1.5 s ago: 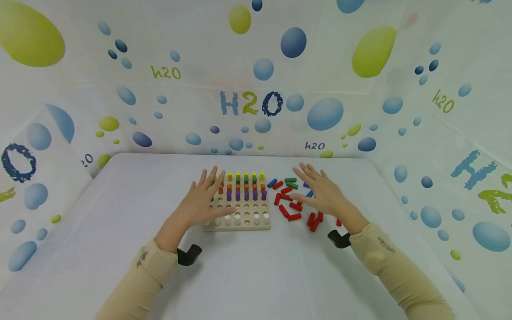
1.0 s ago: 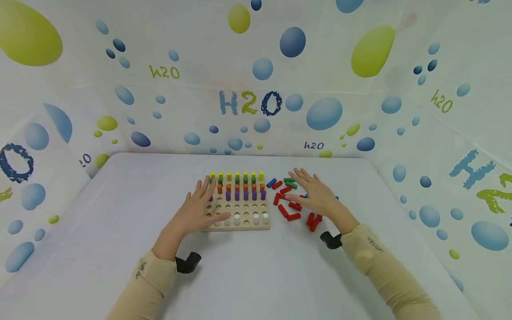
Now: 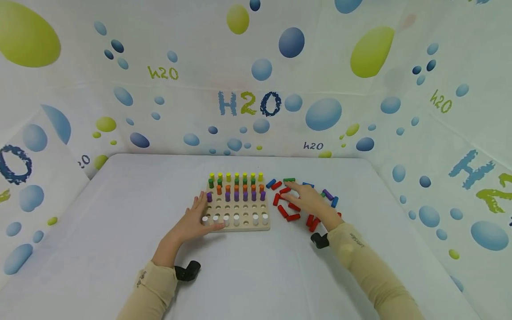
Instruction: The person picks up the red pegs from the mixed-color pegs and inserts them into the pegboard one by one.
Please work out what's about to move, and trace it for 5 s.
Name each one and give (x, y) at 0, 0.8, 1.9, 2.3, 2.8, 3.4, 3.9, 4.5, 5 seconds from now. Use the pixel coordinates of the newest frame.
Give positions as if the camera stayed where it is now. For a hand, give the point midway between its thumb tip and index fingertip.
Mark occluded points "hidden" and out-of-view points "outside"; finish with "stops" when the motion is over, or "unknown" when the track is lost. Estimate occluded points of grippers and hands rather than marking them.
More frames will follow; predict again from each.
red cylindrical peg: (284, 197) (284, 197) (283, 197) (283, 197) (283, 196) (286, 193) (288, 191) (281, 188) (271, 189)
right hand: (277, 190) (275, 196) (275, 201) (274, 201) (274, 198) (278, 193) (281, 190) (274, 187) (264, 186)

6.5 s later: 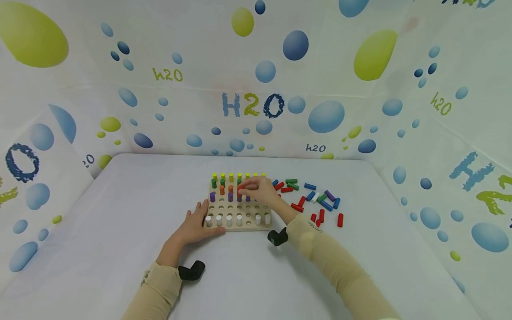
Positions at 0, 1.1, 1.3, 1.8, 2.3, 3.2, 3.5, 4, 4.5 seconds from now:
red cylindrical peg: (241, 190) (218, 195) (215, 196) (212, 200) (212, 203) stops
right hand: (233, 188) (211, 193) (208, 194) (206, 198) (204, 200) (205, 202) (208, 198) (218, 194) (235, 190)

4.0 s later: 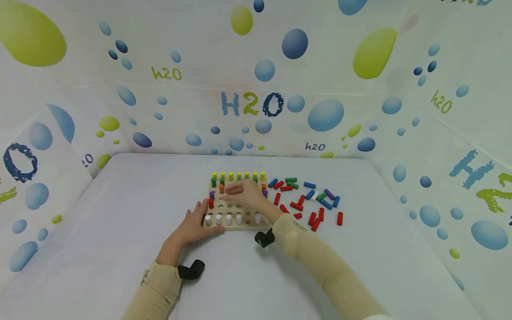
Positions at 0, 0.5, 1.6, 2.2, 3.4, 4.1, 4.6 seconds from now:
right hand: (218, 193) (235, 189) (266, 180) (270, 179) (270, 188) (270, 189) (274, 183)

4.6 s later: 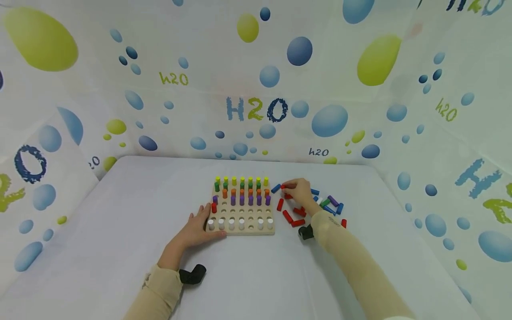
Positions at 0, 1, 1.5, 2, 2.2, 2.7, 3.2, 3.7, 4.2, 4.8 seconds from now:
red cylindrical peg: (284, 188) (284, 185) (278, 183) (267, 183) (265, 183) (259, 184) (250, 186) (238, 189) (227, 194) (222, 202)
right hand: (277, 187) (279, 183) (272, 181) (261, 181) (259, 181) (252, 182) (243, 184) (232, 187) (221, 191) (216, 199)

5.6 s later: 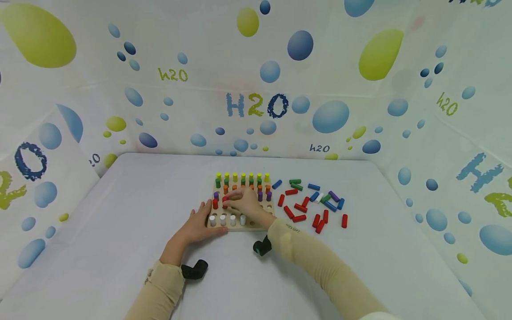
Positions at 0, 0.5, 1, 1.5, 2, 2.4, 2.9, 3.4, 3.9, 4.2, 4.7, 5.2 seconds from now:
right hand: (218, 199) (217, 202) (217, 201) (224, 194) (237, 188) (250, 184) (267, 182) (279, 181) (283, 184) (283, 187) (281, 192) (282, 195)

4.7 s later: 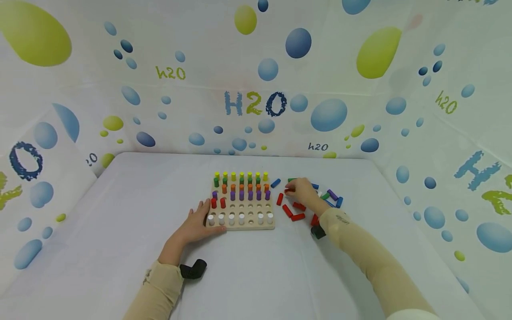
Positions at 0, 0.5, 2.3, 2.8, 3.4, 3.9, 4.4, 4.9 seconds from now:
red cylindrical peg: (289, 191) (287, 191) (286, 187) (275, 187) (266, 187) (252, 189) (241, 191) (233, 196)
right hand: (279, 191) (281, 194) (279, 183) (268, 184) (260, 183) (245, 187) (235, 189) (227, 192)

